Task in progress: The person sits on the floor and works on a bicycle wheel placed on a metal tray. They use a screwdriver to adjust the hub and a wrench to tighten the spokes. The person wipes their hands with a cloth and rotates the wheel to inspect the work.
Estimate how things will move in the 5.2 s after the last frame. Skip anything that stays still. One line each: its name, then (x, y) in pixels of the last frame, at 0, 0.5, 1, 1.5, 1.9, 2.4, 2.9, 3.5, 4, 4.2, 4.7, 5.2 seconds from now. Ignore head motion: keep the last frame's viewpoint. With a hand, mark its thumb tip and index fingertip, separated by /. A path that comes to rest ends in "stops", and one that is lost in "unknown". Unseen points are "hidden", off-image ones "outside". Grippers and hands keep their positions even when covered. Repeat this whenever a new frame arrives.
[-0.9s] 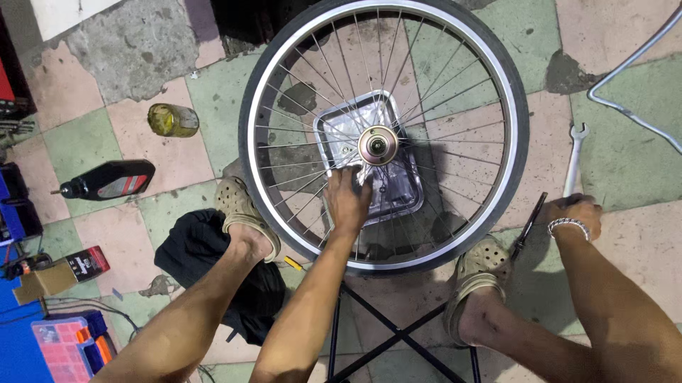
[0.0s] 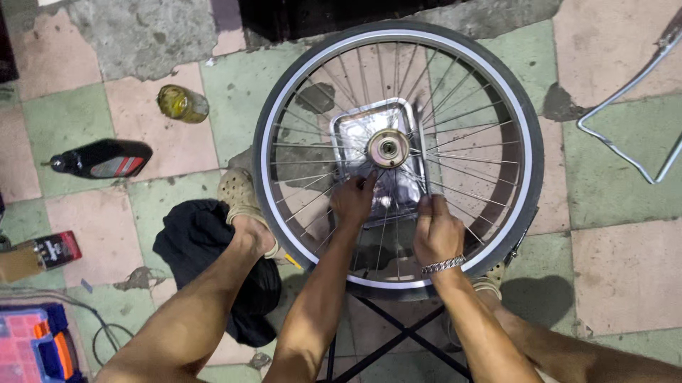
bicycle wheel: (392, 154) (385, 159) (392, 163) (392, 161) (388, 166) (388, 160) (382, 166) (382, 164) (392, 159) (422, 140) (392, 145) (330, 158)
silver combination wrench: (423, 162) (410, 178) (418, 183) (415, 188) (476, 179) (560, 201) (535, 200) (520, 188) stops
left hand: (375, 174)/(366, 184) (369, 182)/(358, 193) (374, 185)/(364, 194) (375, 184)/(363, 189) (369, 189)/(357, 198) (368, 192)/(357, 200) (364, 188)/(354, 196) (367, 182)/(354, 188) (371, 166)/(356, 169) (367, 143)/(359, 156) (351, 161)/(355, 188) (338, 201)/(361, 214)
right hand: (424, 201)/(426, 209) (413, 212)/(417, 217) (421, 210)/(429, 212) (427, 214)/(436, 219) (469, 208)/(470, 217) (554, 208)/(537, 218) (524, 220)/(518, 225) (507, 220)/(497, 220) (540, 201)/(521, 199) (627, 169)/(591, 171) (354, 273)/(341, 260) (431, 282)/(455, 239)

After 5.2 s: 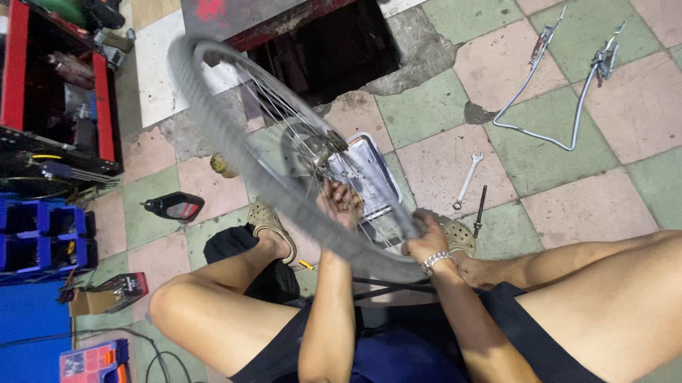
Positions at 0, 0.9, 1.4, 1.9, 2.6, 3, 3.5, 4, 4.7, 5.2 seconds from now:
bicycle wheel: (309, 157) (357, 173) (365, 177) (364, 191) (375, 199) (377, 188) (378, 191) (370, 184) (376, 196) (374, 205)
left hand: (317, 182)/(332, 186) (312, 223)/(333, 225) (260, 207)/(268, 222) (260, 234)/(275, 243) (275, 246)/(286, 256) (268, 249)/(280, 256) (270, 243)/(282, 255) (265, 238)/(273, 249) (281, 241)/(282, 251) (285, 236)/(279, 244)
right hand: (404, 245)/(416, 211) (441, 176)/(434, 185) (482, 156)/(499, 182) (457, 169)/(459, 190) (482, 184)/(479, 202) (495, 176)/(492, 194) (490, 173)/(491, 192) (480, 166)/(478, 185) (476, 178)/(481, 195) (500, 207)/(509, 209)

